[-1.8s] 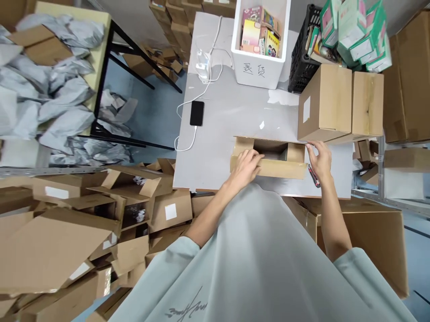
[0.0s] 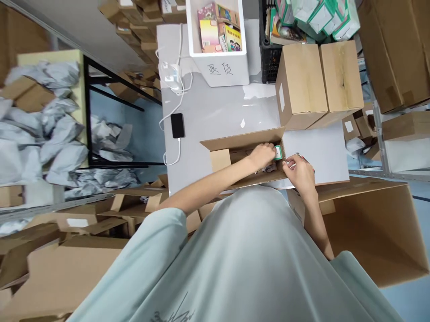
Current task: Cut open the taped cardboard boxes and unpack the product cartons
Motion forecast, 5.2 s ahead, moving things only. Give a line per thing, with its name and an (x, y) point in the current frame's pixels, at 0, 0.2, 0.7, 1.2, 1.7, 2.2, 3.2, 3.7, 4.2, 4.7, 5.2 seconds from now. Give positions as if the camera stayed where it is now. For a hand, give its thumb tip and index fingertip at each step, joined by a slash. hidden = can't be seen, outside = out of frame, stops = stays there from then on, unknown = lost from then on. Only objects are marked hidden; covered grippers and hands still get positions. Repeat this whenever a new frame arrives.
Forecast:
green and pink product carton: (277, 152) (270, 152) (241, 152) (239, 153) (240, 153) (238, 152) (237, 158) (243, 157) (245, 165) (241, 166) (234, 170)
left hand: (271, 160)/(272, 153) (273, 157)/(275, 153) (231, 165)/(221, 142) (216, 168)/(224, 159) (225, 180)/(230, 161) (218, 173)/(227, 160) (228, 180)/(230, 167) (238, 182)/(234, 158) (231, 184)/(239, 164) (225, 176)/(237, 171) (215, 146)/(226, 153)
right hand: (284, 163)/(284, 163) (281, 163)/(282, 163) (279, 163)/(279, 163) (248, 157)/(258, 124) (239, 123)/(250, 111) (239, 127)/(249, 113) (238, 138)/(238, 124) (243, 131)/(250, 124) (240, 144)/(246, 128) (240, 145)/(246, 130) (235, 183)/(232, 169)

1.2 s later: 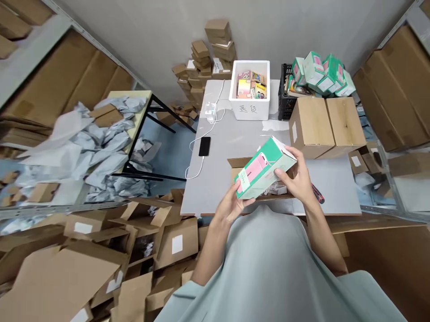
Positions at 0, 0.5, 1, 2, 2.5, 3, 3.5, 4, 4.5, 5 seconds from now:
green and pink product carton: (265, 168) (267, 168) (265, 167) (263, 172) (267, 172) (269, 178) (265, 179) (264, 178) (269, 189) (305, 159)
left hand: (242, 181)/(247, 175) (252, 188)/(254, 176) (246, 183)/(251, 175) (252, 191)/(251, 182) (260, 193)/(256, 174) (256, 194)/(260, 180) (248, 188)/(257, 187) (243, 163)/(250, 170) (248, 155)/(259, 165) (288, 166)/(279, 164)
right hand: (275, 170)/(283, 148) (270, 146)/(277, 139) (271, 148)/(275, 140) (269, 156)/(267, 147) (271, 152)/(274, 148) (269, 160)/(272, 150) (269, 161)/(272, 152) (261, 192)/(263, 178) (267, 210)/(271, 195) (320, 140)/(316, 143)

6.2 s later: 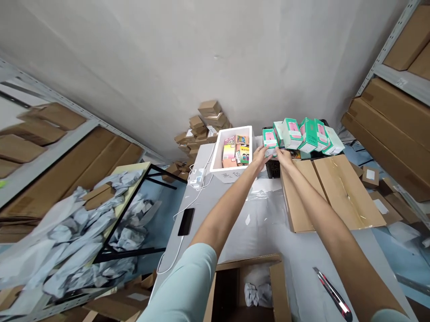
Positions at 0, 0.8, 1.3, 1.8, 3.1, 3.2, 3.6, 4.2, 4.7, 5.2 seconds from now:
brown cardboard box: (247, 291) (247, 291) (258, 310) outside hidden hidden hidden hidden hidden hidden
left hand: (271, 145)/(267, 144) (194, 256)/(192, 240) outside outside unknown
right hand: (270, 145)/(270, 151) (307, 295)/(303, 278) outside/(305, 298) outside outside outside outside outside (365, 289)/(357, 263) (356, 211)/(371, 202)

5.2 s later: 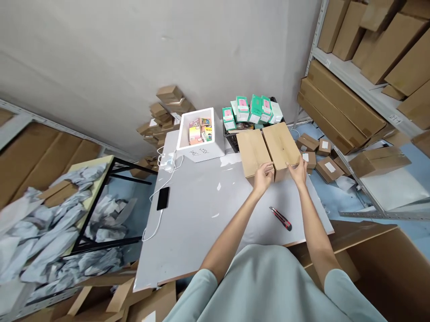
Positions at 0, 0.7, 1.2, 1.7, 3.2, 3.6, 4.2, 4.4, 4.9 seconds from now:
taped brown cardboard box with white label: (282, 148) (298, 159) (241, 228) (207, 229) (209, 226) (206, 225) (195, 233) (199, 236) (211, 233)
left hand: (272, 172)/(274, 164) (284, 187)/(280, 177) (221, 211)/(229, 205) (177, 225)/(183, 218) (182, 245)/(186, 240) (170, 254)/(188, 245) (160, 246)/(166, 238) (164, 249)/(171, 241) (190, 256)/(190, 249)
right hand: (287, 161)/(299, 155) (292, 183)/(305, 183) (229, 265)/(245, 251) (171, 286)/(189, 263) (231, 231)/(238, 221) (225, 253)/(236, 231) (224, 228)/(233, 220) (229, 231)/(237, 223) (237, 247)/(244, 241)

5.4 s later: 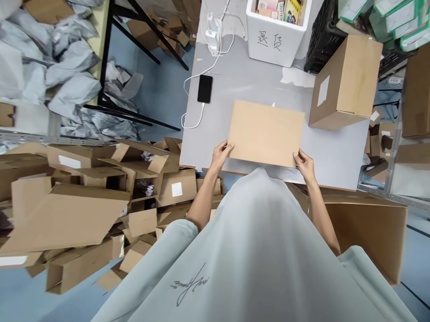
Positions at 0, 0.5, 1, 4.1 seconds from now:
taped brown cardboard box with white label: (266, 134) (263, 139) (276, 137) (252, 139)
left hand: (233, 144)/(235, 142) (236, 146)/(237, 145) (240, 134)/(243, 142) unknown
right hand: (294, 154)/(292, 148) (287, 152)/(285, 150) (303, 153)/(299, 153) (282, 154)/(284, 150)

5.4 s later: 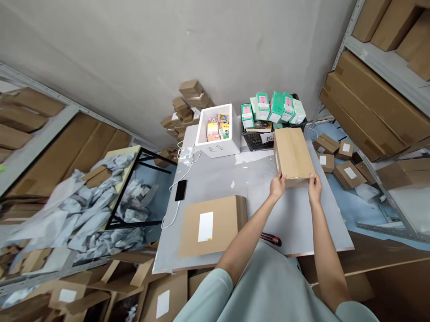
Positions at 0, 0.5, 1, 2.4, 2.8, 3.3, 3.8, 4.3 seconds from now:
red and black utility knife: (271, 239) (266, 235) (252, 214) (195, 234) (187, 240) (176, 245) (189, 245) (203, 242)
taped brown cardboard box with white label: (212, 225) (210, 226) (216, 224) (191, 240) (190, 240) (192, 240) (200, 239) (214, 236)
left hand: (285, 174)/(288, 173) (221, 219)/(220, 211) (186, 211)/(195, 210) (179, 249)/(189, 229) (176, 254)/(190, 231) (177, 253)/(191, 230) (179, 252)/(193, 232) (191, 233)/(196, 219)
right hand: (312, 173)/(308, 171) (267, 231)/(273, 225) (248, 210)/(256, 211) (198, 239)/(211, 221) (199, 239)/(194, 233) (186, 247)/(185, 239) (195, 249)/(197, 240) (205, 246)/(209, 239)

